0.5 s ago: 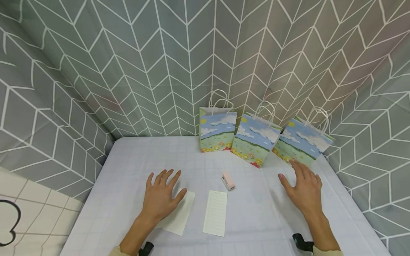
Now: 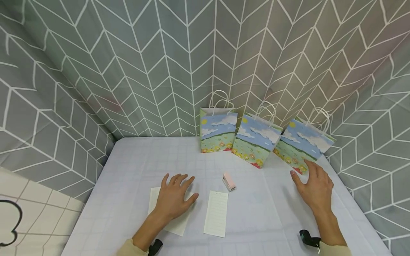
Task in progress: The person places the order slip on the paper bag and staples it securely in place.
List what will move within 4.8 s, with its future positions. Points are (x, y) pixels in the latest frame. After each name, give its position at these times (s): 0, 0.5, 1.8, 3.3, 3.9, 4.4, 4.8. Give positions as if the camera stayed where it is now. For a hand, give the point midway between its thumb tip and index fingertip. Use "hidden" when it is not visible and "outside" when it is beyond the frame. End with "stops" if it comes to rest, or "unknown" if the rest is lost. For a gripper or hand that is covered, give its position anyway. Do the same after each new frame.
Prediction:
landscape-print paper bag: (302, 146) (302, 146) (302, 147) (305, 156) (305, 165) (302, 174) (297, 176)
white order slip: (217, 213) (217, 213) (216, 214) (213, 210) (210, 201) (206, 194) (205, 192)
left hand: (194, 188) (208, 196) (214, 202) (212, 196) (206, 189) (201, 185) (200, 184)
right hand: (301, 168) (316, 165) (322, 152) (321, 162) (321, 167) (319, 171) (311, 174)

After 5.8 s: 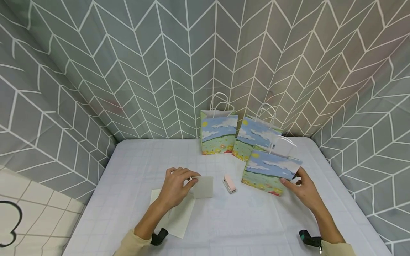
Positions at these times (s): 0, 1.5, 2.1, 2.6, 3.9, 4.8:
landscape-print paper bag: (270, 171) (240, 163) (225, 159) (219, 159) (214, 160) (214, 161)
white order slip: (203, 187) (203, 184) (204, 182) (208, 180) (215, 162) (216, 159)
left hand: (197, 181) (196, 177) (197, 176) (201, 173) (208, 157) (208, 151)
right hand: (285, 175) (256, 164) (241, 159) (234, 157) (228, 158) (227, 159)

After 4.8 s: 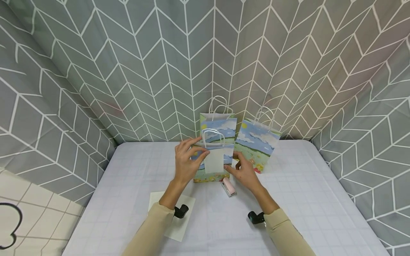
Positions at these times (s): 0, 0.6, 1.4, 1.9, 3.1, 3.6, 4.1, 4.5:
right hand: (226, 161) (226, 161) (226, 161) (226, 161) (226, 161) (226, 161) (228, 165) (228, 174)

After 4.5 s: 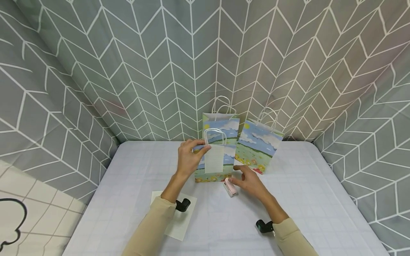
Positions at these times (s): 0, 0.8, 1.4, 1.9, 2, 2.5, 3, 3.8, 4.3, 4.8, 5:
small pink stapler: (231, 187) (230, 187) (228, 187) (226, 191) (226, 191) (225, 194) (226, 187) (231, 173) (240, 160) (243, 151) (244, 148)
right hand: (230, 174) (231, 189) (229, 192) (226, 194) (226, 195) (225, 197) (225, 191) (231, 174) (241, 161) (244, 152) (244, 149)

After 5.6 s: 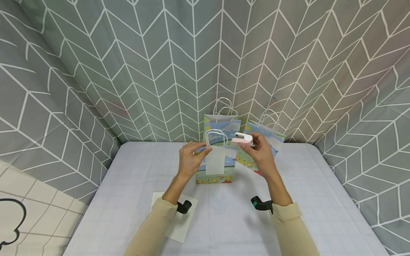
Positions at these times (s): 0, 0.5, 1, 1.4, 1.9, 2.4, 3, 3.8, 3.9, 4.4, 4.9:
small pink stapler: (242, 139) (236, 138) (226, 136) (221, 141) (218, 143) stops
right hand: (243, 140) (236, 138) (227, 136) (218, 140) (215, 142) (213, 144) (212, 143) (212, 144) (212, 144) (213, 146) (214, 148)

